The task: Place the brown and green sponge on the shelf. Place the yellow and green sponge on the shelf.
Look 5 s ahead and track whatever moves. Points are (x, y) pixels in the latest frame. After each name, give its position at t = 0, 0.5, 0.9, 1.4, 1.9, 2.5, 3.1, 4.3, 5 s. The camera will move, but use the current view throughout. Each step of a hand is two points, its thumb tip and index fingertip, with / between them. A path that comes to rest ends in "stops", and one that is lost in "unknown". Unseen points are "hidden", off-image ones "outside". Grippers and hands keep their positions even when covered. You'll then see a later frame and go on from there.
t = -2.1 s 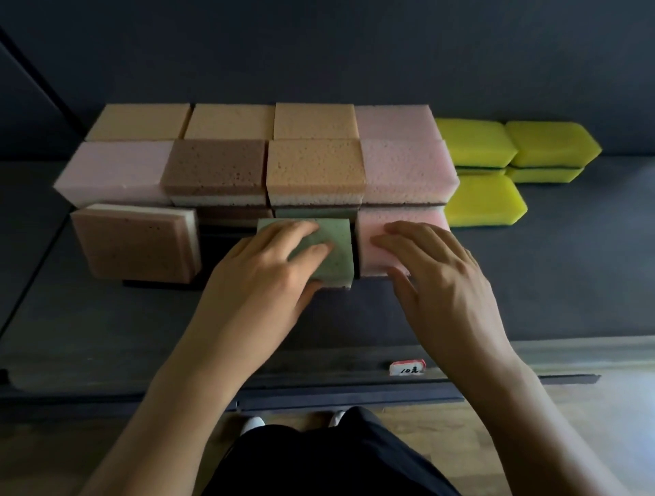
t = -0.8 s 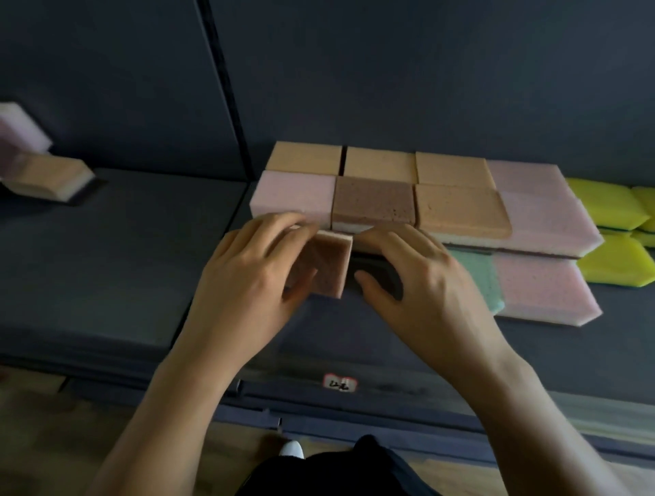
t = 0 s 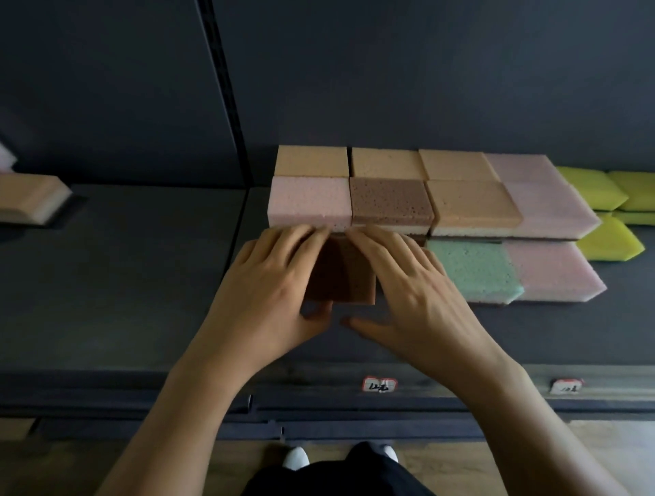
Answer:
brown sponge: (336, 270) (374, 273) (385, 283) (389, 286) (399, 269) (398, 265) (384, 258) stops
left hand: (328, 307)/(321, 233) (372, 310)/(373, 245) (380, 318)/(386, 260) (390, 320)/(395, 261) (395, 295)/(408, 259) (403, 292)/(416, 254) (225, 351)/(212, 321) outside outside
right hand: (348, 318)/(353, 236) (410, 310)/(414, 237) (456, 302)/(447, 261) (455, 301)/(446, 263) (462, 303)/(445, 263) (454, 303)/(444, 263) (284, 336)/(267, 298) outside outside

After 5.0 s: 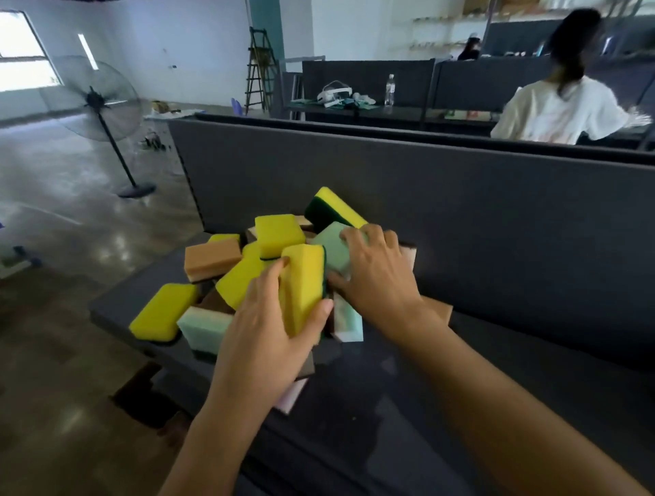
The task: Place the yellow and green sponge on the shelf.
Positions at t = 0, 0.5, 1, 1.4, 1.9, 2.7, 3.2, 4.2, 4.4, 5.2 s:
yellow scouring sponge: (303, 286) (432, 323) outside outside outside outside outside outside outside outside
green sponge: (336, 246) (514, 312) outside outside outside outside outside outside outside outside
left hand: (330, 306)/(290, 257) (463, 361)/(428, 282) outside outside outside outside outside outside outside outside
right hand: (325, 268)/(344, 225) (502, 350)/(543, 302) outside outside outside outside outside outside outside outside

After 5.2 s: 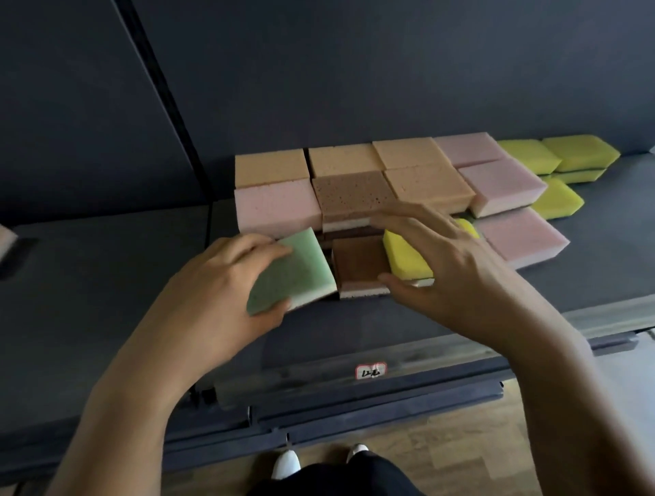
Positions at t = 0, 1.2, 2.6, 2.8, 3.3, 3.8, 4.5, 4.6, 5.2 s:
yellow scouring sponge: (425, 251) (439, 247) (423, 243) (420, 243) (470, 227) (618, 185) (620, 206) (626, 204) (605, 190)
green sponge: (291, 272) (289, 284) (268, 275) stops
left hand: (287, 308)/(291, 249) (286, 319)/(304, 282) (374, 284)/(375, 238) (383, 286)/(383, 246) (398, 247)/(398, 229) (569, 209)/(569, 193) (590, 221)/(578, 200) (586, 222)/(572, 207) (576, 227)/(562, 210)
right hand: (382, 276)/(375, 219) (363, 300)/(339, 257) (412, 275)/(410, 223) (418, 282)/(412, 230) (470, 257)/(473, 212) (620, 210)/(624, 171) (617, 236)/(614, 199) (621, 234)/(615, 201) (598, 214)/(587, 192)

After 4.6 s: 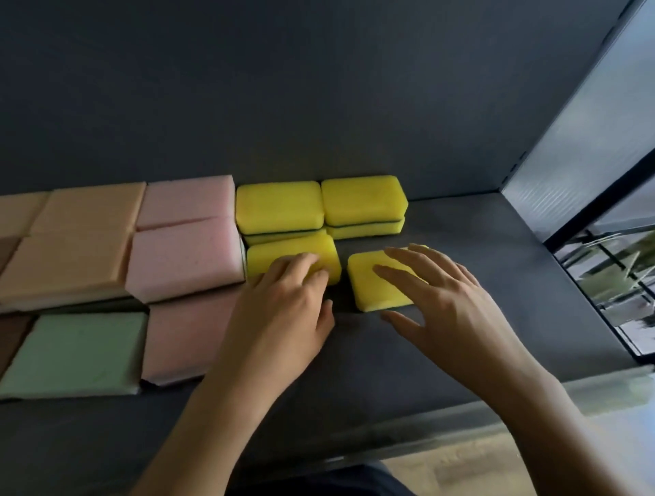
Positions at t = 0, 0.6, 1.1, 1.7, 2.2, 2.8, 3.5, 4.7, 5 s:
pink sponge: (187, 334) (187, 334) (187, 334) (187, 334) (187, 334) (187, 334) (203, 327) (258, 307) (258, 307)
yellow scouring sponge: (389, 278) (377, 256) (378, 251) stops
pink sponge: (185, 258) (185, 258) (185, 258) (185, 258) (173, 276) (186, 252) (179, 253) stops
left hand: (324, 305)/(321, 279) (321, 308)/(316, 281) (309, 317)/(304, 277) (247, 337)/(264, 304) (90, 331)/(103, 280) (61, 311)/(81, 259) (86, 388)/(102, 346) (30, 346)/(48, 283) outside
right hand: (385, 317)/(380, 272) (373, 284)/(357, 256) (348, 288)/(343, 247) (282, 322)/(281, 282) (179, 325)/(171, 267) (195, 290)/(171, 238) (176, 378)/(144, 338) (115, 321)/(124, 268) outside

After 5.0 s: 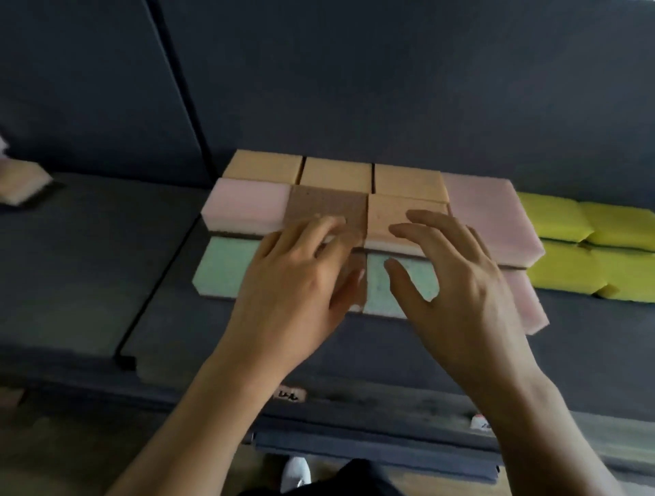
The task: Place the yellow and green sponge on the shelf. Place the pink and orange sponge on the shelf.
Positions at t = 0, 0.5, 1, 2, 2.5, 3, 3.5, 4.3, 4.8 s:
pink sponge: hidden outside outside outside (102, 257) (154, 280) (222, 263) (267, 266) (271, 265)
orange sponge: (21, 181) (21, 181) outside (56, 205) (218, 284) (271, 302) (340, 302) (431, 301) (492, 341)
left hand: (351, 269)/(348, 234) (56, 300)/(20, 263) outside outside (87, 297)/(74, 239) (169, 330)/(157, 266) (238, 319)/(225, 248) (354, 328)/(360, 248) (452, 370)/(462, 283)
right hand: (393, 265)/(398, 231) (61, 263)/(52, 210) outside outside/(17, 176) (169, 323)/(189, 267) (237, 343)/(265, 285) (318, 348)/(350, 284) (415, 340)/(443, 283) (478, 384)/(491, 310)

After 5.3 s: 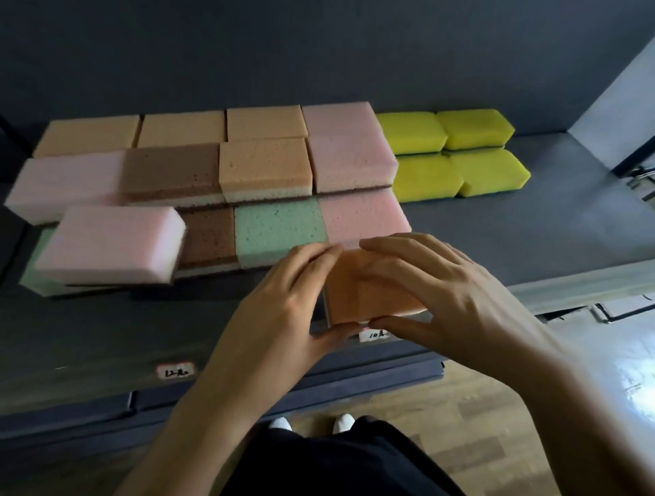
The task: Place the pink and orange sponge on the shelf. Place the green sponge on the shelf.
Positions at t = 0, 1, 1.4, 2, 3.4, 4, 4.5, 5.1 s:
pink sponge: (111, 244) (111, 244) (111, 244) (111, 244) (263, 277) (303, 278) (308, 279) (275, 294)
orange sponge: (370, 286) (372, 264) (376, 263) (315, 275) (315, 275) (368, 266) (370, 264) (397, 262)
left hand: (368, 320)/(342, 245) (347, 287)/(317, 239) (348, 288)/(318, 238) (231, 286)/(204, 230) (260, 323)/(253, 255) (300, 321)/(297, 260) (309, 315)/(308, 259) (223, 340)/(202, 296)
right hand: (371, 322)/(359, 258) (380, 299)/(368, 253) (380, 297)/(370, 252) (276, 273)/(270, 234) (310, 312)/(315, 216) (360, 305)/(356, 252) (361, 305)/(355, 251) (268, 318)/(254, 264)

